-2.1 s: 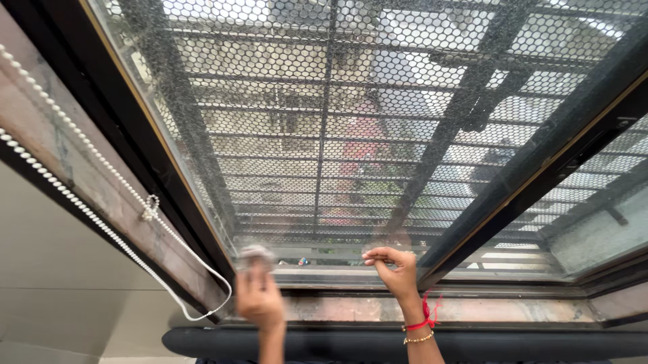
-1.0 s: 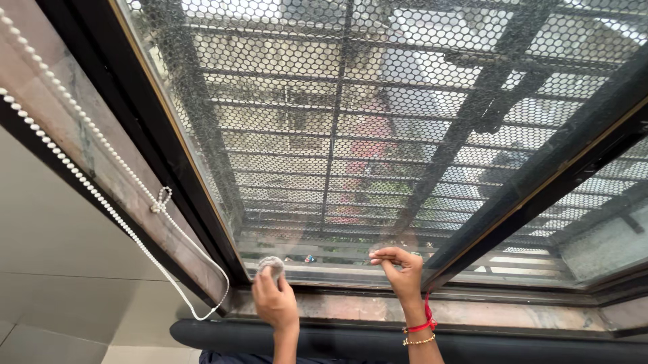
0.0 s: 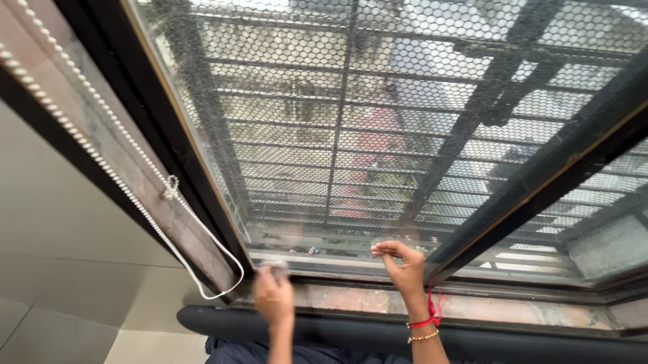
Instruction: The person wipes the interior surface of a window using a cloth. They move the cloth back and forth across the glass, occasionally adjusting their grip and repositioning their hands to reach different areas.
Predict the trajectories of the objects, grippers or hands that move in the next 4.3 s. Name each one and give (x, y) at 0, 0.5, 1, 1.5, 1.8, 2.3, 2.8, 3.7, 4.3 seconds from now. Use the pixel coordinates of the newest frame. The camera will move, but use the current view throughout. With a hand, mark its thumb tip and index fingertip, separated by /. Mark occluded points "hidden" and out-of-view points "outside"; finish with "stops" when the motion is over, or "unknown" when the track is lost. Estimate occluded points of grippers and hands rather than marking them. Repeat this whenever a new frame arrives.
small grey cloth: (275, 268) (292, 271) (293, 273) (361, 281) (357, 287) (356, 292) (408, 247) (443, 240) (432, 254)
left hand: (279, 274)/(268, 266) (295, 281)/(287, 270) (305, 272)/(290, 274) (356, 285)/(352, 271) (365, 303)/(354, 276) (349, 296)/(346, 279) (341, 288)/(331, 265) (326, 245)/(347, 235) (333, 244)/(348, 235)
right hand: (384, 250)/(378, 245) (383, 252)/(376, 245) (382, 257)/(374, 251) (375, 286)/(374, 267) (365, 291)/(366, 272) (353, 294)/(358, 279) (407, 256)/(405, 245) (441, 252)/(445, 239) (428, 266)/(441, 248)

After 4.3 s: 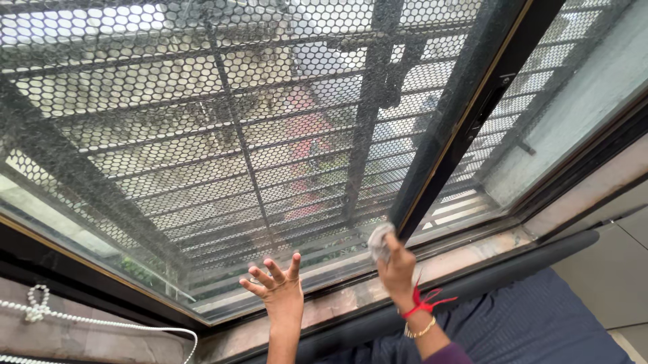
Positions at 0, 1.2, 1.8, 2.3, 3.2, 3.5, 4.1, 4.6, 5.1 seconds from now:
small grey cloth: (381, 241) (397, 227) (368, 246) (352, 253) (365, 240) (368, 239) (379, 234) (389, 229) (376, 239)
right hand: (382, 253)/(386, 233) (397, 235)/(408, 216) (368, 255)/(369, 242) (362, 267)/(352, 252) (365, 249)/(366, 240) (374, 247)/(370, 236) (379, 243)/(383, 229) (388, 240)/(393, 225) (374, 249)/(376, 236)

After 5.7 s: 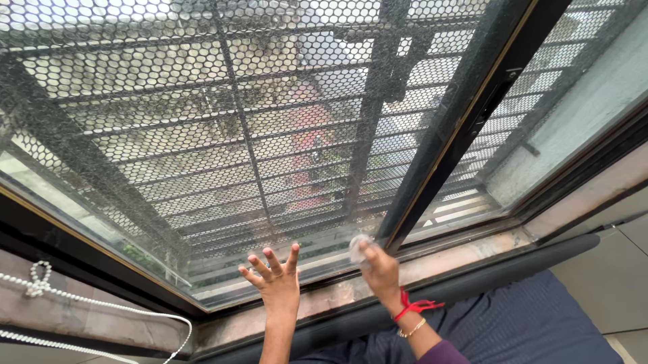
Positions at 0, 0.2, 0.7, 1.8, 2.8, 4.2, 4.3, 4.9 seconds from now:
small grey cloth: (360, 249) (373, 239) (371, 241) (356, 252) (366, 243) (375, 239) (357, 247) (354, 257)
right hand: (367, 261)/(363, 241) (380, 253)/(375, 230) (376, 255)/(372, 231) (342, 262)/(357, 242) (361, 255)/(361, 235) (372, 250)/(376, 232) (359, 261)/(356, 243) (365, 263)/(355, 248)

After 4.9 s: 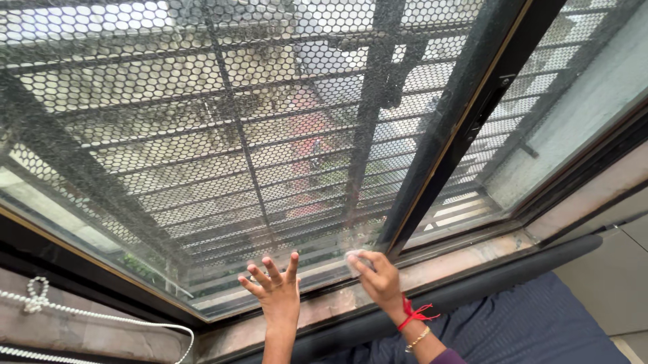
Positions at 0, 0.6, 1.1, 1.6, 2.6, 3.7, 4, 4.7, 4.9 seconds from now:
small grey cloth: (354, 263) (381, 242) (371, 245) (360, 255) (363, 253) (371, 249) (380, 243) (371, 249) (358, 260)
right hand: (365, 268)/(355, 254) (382, 255)/(381, 237) (373, 261)/(371, 238) (362, 272)/(359, 249) (370, 265)/(365, 242) (369, 261)/(370, 240) (383, 253)/(381, 235) (372, 261)/(369, 241) (370, 267)/(357, 252)

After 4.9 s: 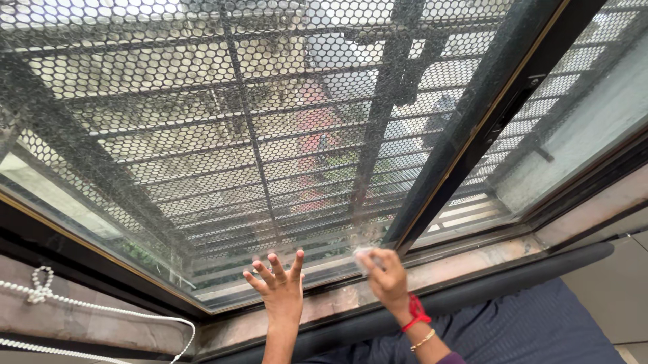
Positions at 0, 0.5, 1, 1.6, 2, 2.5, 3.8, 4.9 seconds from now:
small grey cloth: (362, 259) (361, 271) (353, 277) (341, 278) (342, 278) (369, 272) (340, 282) (375, 267)
left hand: (303, 270)/(299, 253) (303, 270)/(300, 254) (303, 269)/(302, 252) (277, 316)/(249, 288) (280, 315)/(249, 287) (282, 316)/(246, 287) (293, 315)/(268, 290) (295, 300)/(284, 275)
right hand: (375, 267)/(362, 251) (370, 281)/(354, 266) (358, 286)/(352, 266) (340, 279)/(347, 272) (344, 285)/(348, 272) (367, 268)/(378, 264) (342, 285)/(345, 273) (377, 274)/(380, 258)

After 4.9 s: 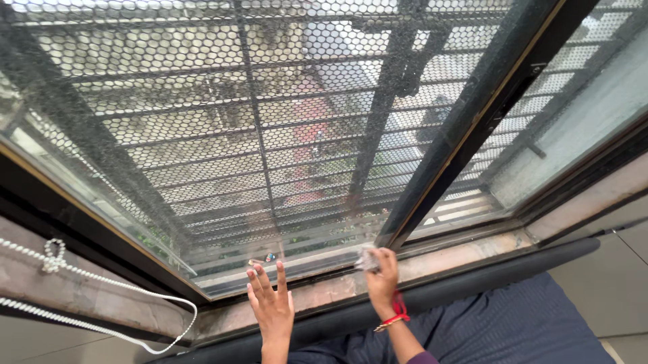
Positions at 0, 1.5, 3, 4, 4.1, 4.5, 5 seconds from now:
small grey cloth: (368, 258) (392, 232) (373, 235) (382, 232) (377, 237) (392, 223) (379, 233)
left hand: (288, 290)/(278, 264) (302, 288)/(283, 269) outside (371, 340)/(391, 350) (346, 306)/(362, 313) (300, 267)/(288, 258) (294, 270)/(270, 248)
right hand: (370, 265)/(373, 249) (392, 237)/(400, 219) (377, 246)/(377, 226) (382, 240)/(386, 223) (374, 247)/(376, 230) (386, 232)/(393, 216) (382, 244)/(383, 225)

